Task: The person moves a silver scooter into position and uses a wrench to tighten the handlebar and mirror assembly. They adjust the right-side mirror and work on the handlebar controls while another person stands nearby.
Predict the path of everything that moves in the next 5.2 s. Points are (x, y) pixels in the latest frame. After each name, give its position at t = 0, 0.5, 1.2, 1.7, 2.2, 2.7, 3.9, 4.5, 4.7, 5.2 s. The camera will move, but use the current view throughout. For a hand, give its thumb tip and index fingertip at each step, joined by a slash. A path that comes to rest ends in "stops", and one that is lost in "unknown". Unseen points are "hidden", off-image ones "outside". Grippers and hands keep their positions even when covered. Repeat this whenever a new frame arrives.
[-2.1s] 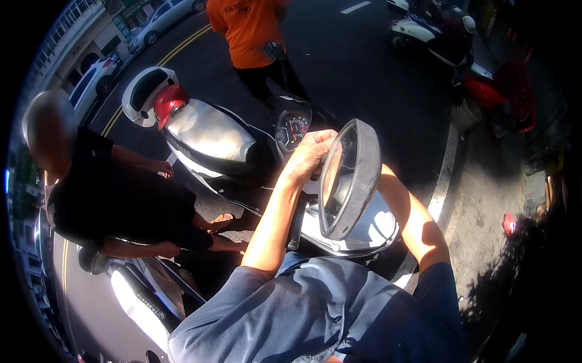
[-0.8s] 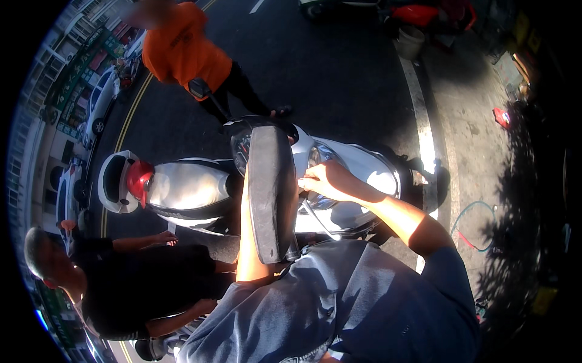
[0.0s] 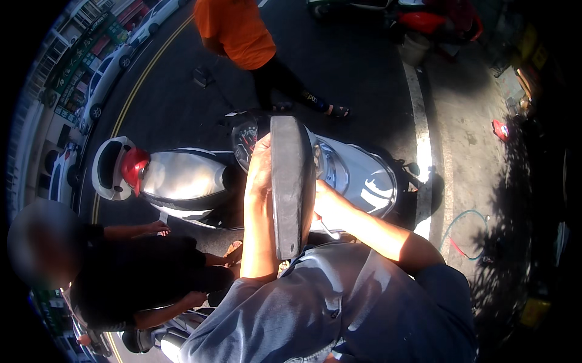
black scooter side mirror: (293, 187) (288, 191) (317, 199) (313, 197) (334, 175) (336, 172) (282, 147) (296, 148) (308, 151) (335, 184)
left hand: (277, 135)/(304, 137) (269, 133)/(302, 135) (263, 132)/(306, 144) (267, 131)/(311, 138) (301, 119)/(329, 137) (305, 122)/(324, 140) (293, 134)/(301, 136) (290, 132)/(296, 133) (288, 125)/(299, 132) (288, 126)/(298, 136)
right hand: (295, 187)/(292, 198) (292, 188)/(288, 197) (325, 211)/(340, 222) (303, 196)/(317, 209) (323, 189)/(332, 205) (319, 193)/(330, 208) (306, 170)/(305, 185) (300, 164)/(300, 181) (306, 164)/(305, 179) (317, 174)/(314, 169)

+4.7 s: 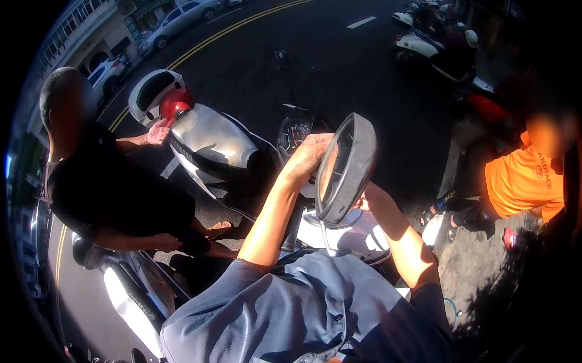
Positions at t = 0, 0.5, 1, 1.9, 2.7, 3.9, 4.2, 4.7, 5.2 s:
black scooter side mirror: (346, 169) (356, 206) (343, 206) (345, 183) (348, 201) (364, 185) (364, 185) (364, 185) hidden
steel open-end wrench: hidden hidden hidden (414, 183) (316, 274) (349, 348) (386, 349) (396, 313) outside
left hand: (341, 138)/(346, 149) (340, 139)/(345, 151) (339, 139)/(347, 146) (338, 92)/(380, 130) (344, 116)/(370, 151) (282, 217)/(314, 222) (269, 214)/(283, 218) (275, 347)/(272, 344) outside
right hand: (336, 180)/(329, 193) (340, 194)/(339, 189) (330, 195)/(332, 196) (400, 194)/(412, 175) (314, 234)/(389, 168) (347, 346)/(342, 347) (386, 346)/(381, 346) (390, 310)/(391, 310) outside

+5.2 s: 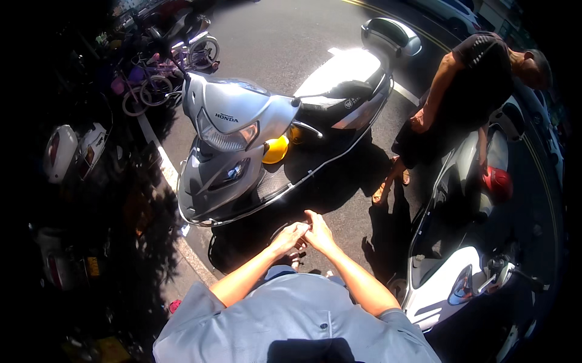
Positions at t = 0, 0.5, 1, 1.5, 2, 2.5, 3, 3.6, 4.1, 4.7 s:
steel open-end wrench: (302, 237) hidden hidden hidden hidden hidden (226, 88) (252, 94) hidden hidden
silver Honda scooter with blue dashboard: (286, 136) (286, 136) (286, 136) (286, 136) (286, 136) (286, 136) (286, 136) (283, 110) (275, 130) (280, 127)
left hand: (307, 226)/(309, 230) (237, 332)/(240, 330) (182, 313)/(185, 315) (134, 181)/(136, 184) (139, 124)/(140, 127) (194, 109)/(195, 111) (228, 90)/(227, 92) (249, 98)/(247, 100) (224, 137)/(227, 142) (317, 120)/(323, 126)
right hand: (302, 227)/(308, 211) (201, 162)/(199, 155) (179, 91)/(179, 78) (187, 69)/(195, 68) (190, 70)/(194, 74) (189, 73)/(189, 79) (196, 70)/(195, 73) (192, 90)/(179, 93) (196, 93)/(172, 109) (199, 93)/(175, 107)

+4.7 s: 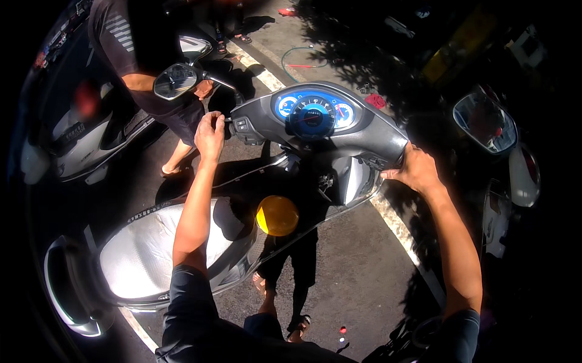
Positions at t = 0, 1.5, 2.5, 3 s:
silver Honda scooter with blue dashboard: (264, 213) (251, 214) (234, 210) (232, 209)
left hand: (222, 116)/(218, 115) (229, 111)/(228, 113) (296, 327)/(296, 320) (246, 305)/(245, 302)
right hand: (383, 178)/(407, 151) (384, 172)/(405, 146) (395, 160)/(413, 138) (418, 165)/(419, 143)

